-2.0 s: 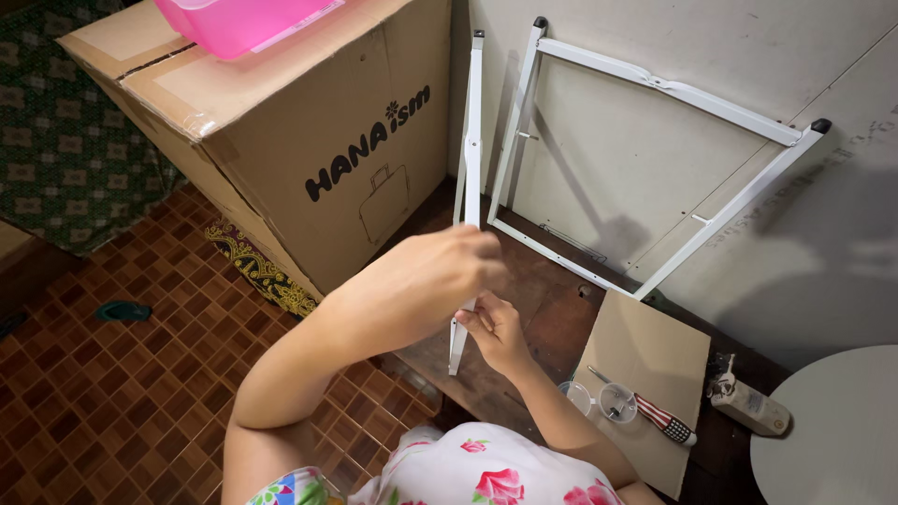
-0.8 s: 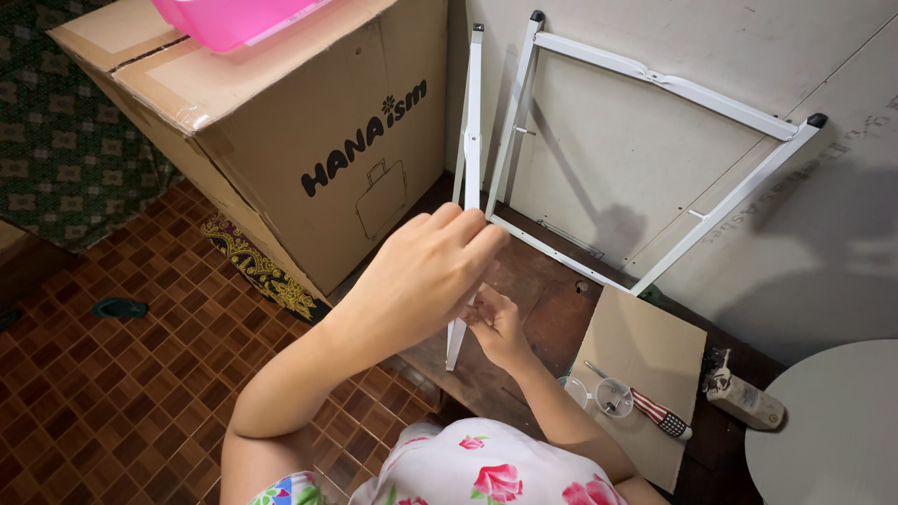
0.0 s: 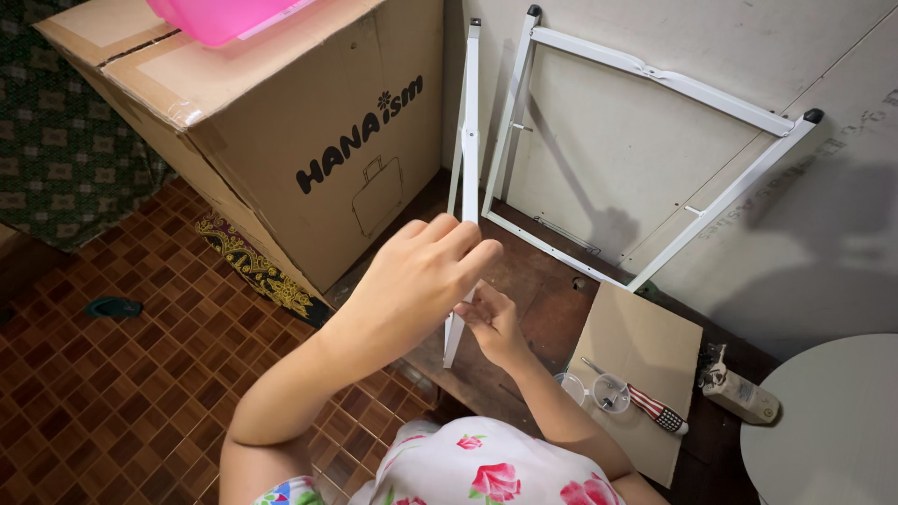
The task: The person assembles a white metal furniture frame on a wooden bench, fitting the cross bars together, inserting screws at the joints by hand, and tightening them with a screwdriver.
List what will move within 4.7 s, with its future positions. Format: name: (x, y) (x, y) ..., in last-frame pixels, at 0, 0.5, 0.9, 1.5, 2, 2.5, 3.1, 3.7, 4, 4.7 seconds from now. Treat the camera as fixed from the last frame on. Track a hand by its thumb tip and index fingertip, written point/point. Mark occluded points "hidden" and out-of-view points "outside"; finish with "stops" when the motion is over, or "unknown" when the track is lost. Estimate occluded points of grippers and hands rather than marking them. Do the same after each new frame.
white metal rectangular frame: (466, 195) (472, 196) (481, 194) (460, 189) (467, 193) (462, 191) (469, 251) (450, 270) (438, 270) (495, 293)
black plastic foot cap: hidden (480, 258) (494, 260) (473, 267) (475, 269) (514, 328) (547, 377) (531, 463) (500, 498) outside
black plastic foot cap: hidden hidden hidden hidden hidden hidden hidden hidden (611, 395) (579, 308)
left hand: (457, 287)/(476, 258) (488, 269)/(474, 250) (509, 277)/(499, 253) (477, 288)/(486, 276) (493, 264)/(496, 242) (490, 271)/(473, 262) (425, 140)/(396, 97) (431, 115)/(427, 91) (412, 116)/(414, 100) (469, 138)/(465, 123)
right hand: (459, 309)/(455, 286) (466, 298)/(458, 273) (474, 298)/(463, 282) (462, 307)/(451, 303) (463, 302)/(454, 298) (458, 300)/(446, 296) (525, 398)/(511, 397) (605, 429)/(513, 402) (628, 381)/(626, 369) (602, 411)/(612, 410)

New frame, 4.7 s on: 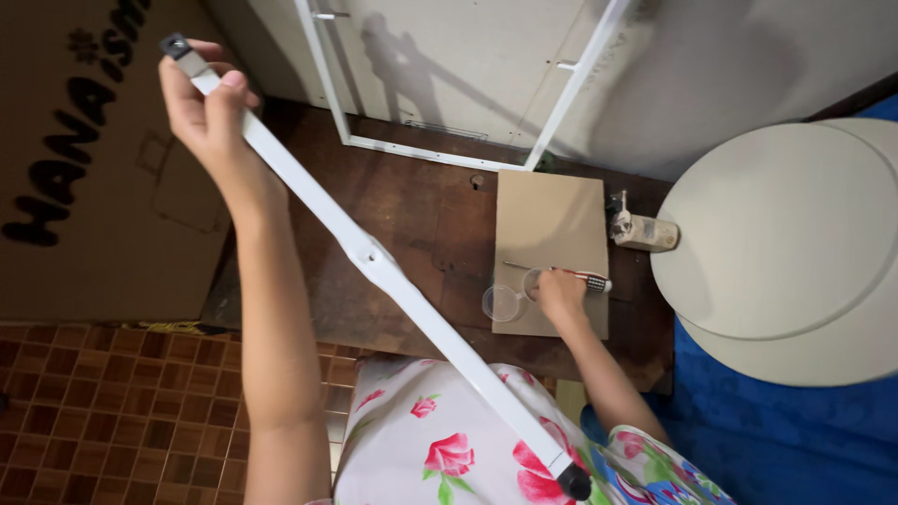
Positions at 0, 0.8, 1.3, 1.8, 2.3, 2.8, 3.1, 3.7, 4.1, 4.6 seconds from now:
white metal rectangular frame: (370, 264) (381, 279) (382, 278) (385, 272) stops
black plastic foot cap: (469, 241) (265, 79) (150, 66) (159, 61) (157, 63) (137, 66) (170, 55) (132, 70) (155, 63) (153, 67)
left hand: (235, 77)/(218, 53) (241, 93)/(233, 82) (241, 89)/(234, 78) stops
right hand: (535, 294)/(543, 289) (308, 90)/(275, 55) (186, 58)/(134, 52) (193, 58)/(154, 48) (178, 53)/(153, 46) (135, 42)/(127, 43) (147, 26)/(196, 11) (118, 46)/(119, 45) (126, 35)/(149, 22) (146, 43)/(160, 34)

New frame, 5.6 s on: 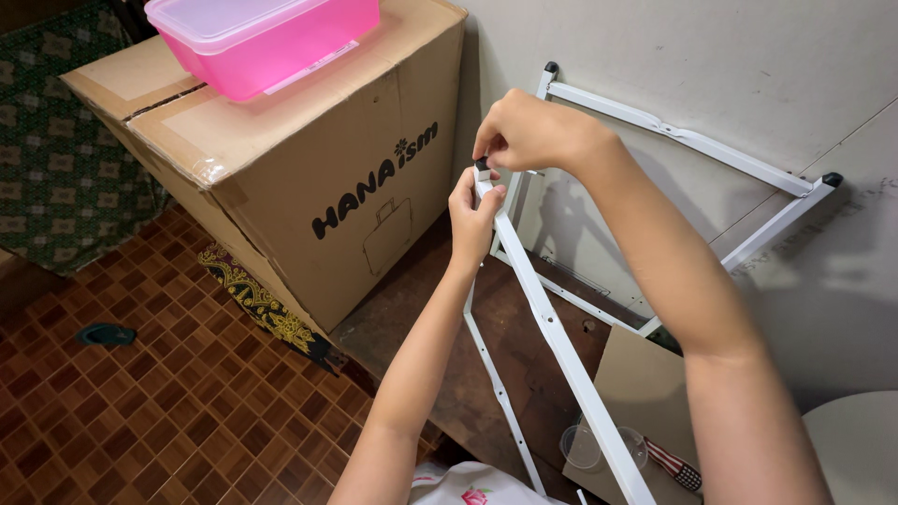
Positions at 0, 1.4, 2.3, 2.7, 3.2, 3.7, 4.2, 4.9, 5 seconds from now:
white metal rectangular frame: (528, 342) (538, 336) (539, 350) (546, 343) (550, 346) (549, 348) (555, 346) stops
black plastic foot cap: (481, 164) hidden hidden hidden hidden hidden (509, 168) stops
left hand: (501, 186)/(497, 181) (502, 175)/(494, 175) (495, 159)/(487, 156) (505, 168)/(488, 158) (506, 166)/(494, 162) (497, 165)/(496, 170) (503, 185)/(518, 158) (511, 162)/(521, 166) (507, 157)/(518, 171)
right hand: (491, 159)/(481, 151) (482, 164)/(501, 168) (615, 376)/(589, 397) (619, 370)/(592, 393) (626, 364)/(595, 389) (622, 366)/(594, 391) (692, 397)/(643, 365) outside/(709, 502) outside/(711, 503)

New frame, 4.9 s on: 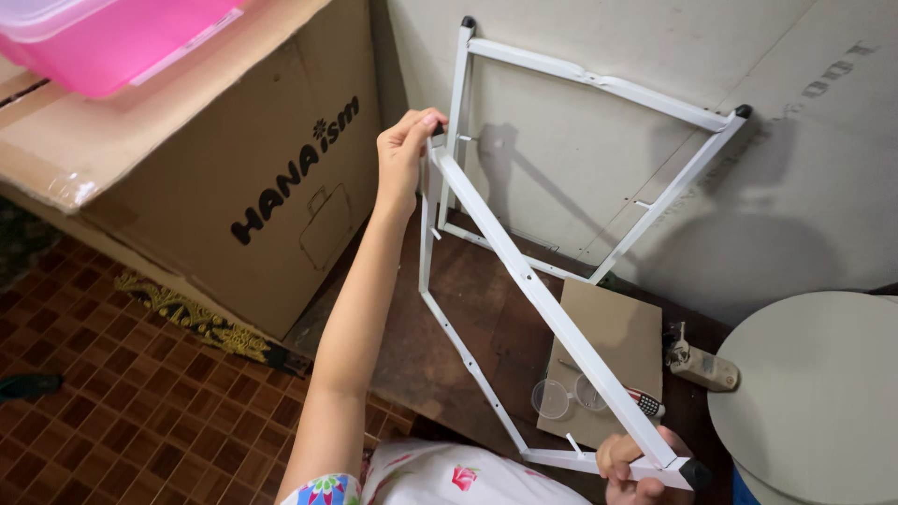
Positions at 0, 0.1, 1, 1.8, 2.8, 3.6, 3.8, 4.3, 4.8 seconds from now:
white metal rectangular frame: (505, 311) (504, 310) (568, 343) (597, 348) (556, 287) (629, 340) (598, 328) (564, 231) (506, 208)
white metal rectangular frame: (564, 166) (564, 166) (534, 150) (472, 161) (448, 180) (456, 164) (482, 181) (499, 210) (472, 198)
black plastic foot cap: (697, 476) (692, 476) hidden hidden (823, 397) (823, 363) (823, 353) (823, 327) (688, 292)
black plastic foot cap: (438, 129) (435, 125) (638, 129) (716, 149) (564, 61) (679, 133) (612, 118) (538, 19) outside
left hand: (432, 116)/(445, 119) (429, 111)/(443, 125) (430, 75)/(446, 86) (328, 142)/(351, 162) (274, 199)/(310, 208) (283, 207)/(318, 209) (313, 211)/(345, 213) (334, 219)/(365, 224) (320, 245)/(348, 239)
right hand: (655, 490)/(665, 428) (656, 490)/(667, 428) outside outside (791, 425)/(757, 377) outside/(876, 486) (892, 494)/(861, 434) (788, 357)/(765, 302) (657, 318)/(647, 268)

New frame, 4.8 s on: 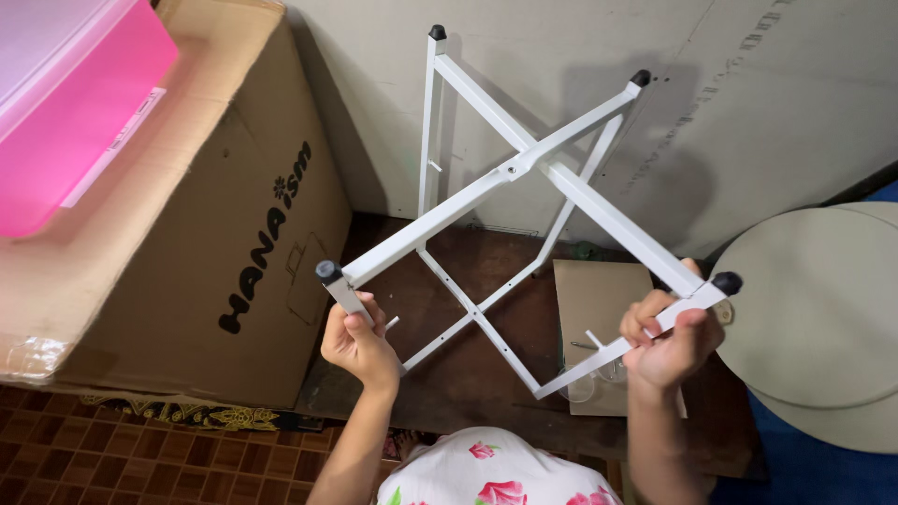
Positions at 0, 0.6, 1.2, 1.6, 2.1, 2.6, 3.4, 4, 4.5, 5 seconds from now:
white metal rectangular frame: (522, 231) (479, 261) (493, 270) (516, 269) (493, 268) (501, 272) (504, 263) (508, 277) (498, 279) (488, 274)
white metal rectangular frame: (495, 238) (478, 258) (509, 264) (517, 263) (489, 262) (495, 263) (498, 249) (506, 269) (495, 271) (487, 271)
black plastic foot cap: (727, 283) (654, 332) (677, 354) (666, 388) (673, 395) (667, 434) (685, 395) (669, 469) (602, 488) outside
black plastic foot cap: (436, 32) (361, 97) (372, 101) (417, 94) hidden hidden hidden hidden hidden hidden
left hand: (352, 319)/(371, 299) (347, 345)/(365, 326) (469, 304)/(480, 287) (514, 233)/(517, 196) (502, 240)/(508, 201) (504, 256)/(508, 206) (511, 243)/(509, 196) (515, 244)/(525, 212) (502, 237)/(510, 210) (499, 243)/(523, 204)
right hand: (707, 318)/(675, 261) (634, 356)/(621, 305) (651, 376)/(641, 318) (690, 383)/(627, 355) (479, 326)/(482, 306) (489, 315)/(486, 299) (485, 319)/(483, 302) (485, 323)/(484, 307) (484, 325)/(481, 304) (479, 331)/(478, 315)

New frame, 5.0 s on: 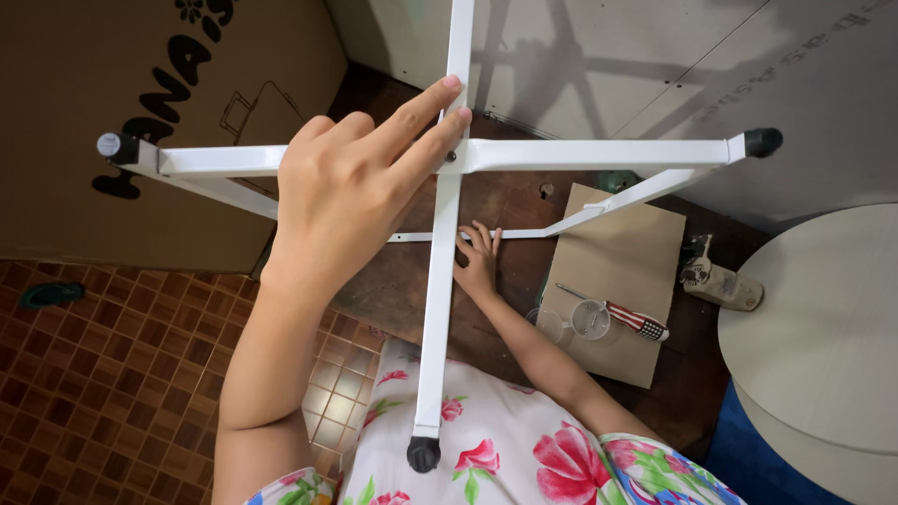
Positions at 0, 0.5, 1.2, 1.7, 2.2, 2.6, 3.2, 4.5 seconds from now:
white metal rectangular frame: (448, 196) (448, 204) (447, 209) (445, 212) (464, 219) (491, 211) (506, 214) (489, 201)
white metal rectangular frame: (448, 192) (443, 198) (440, 200) (437, 202) (457, 202) (491, 193) (506, 191) (488, 188)
black plastic foot cap: (422, 453) (479, 476) (495, 477) (508, 478) (561, 468) (614, 456) hidden (628, 441)
left hand: (423, 161)/(454, 109) (425, 197)/(437, 133) (433, 194)/(424, 149) (424, 196)/(422, 143) (402, 179)/(403, 150) (400, 167)/(400, 161) (389, 156)/(393, 163) (407, 154)/(401, 139)

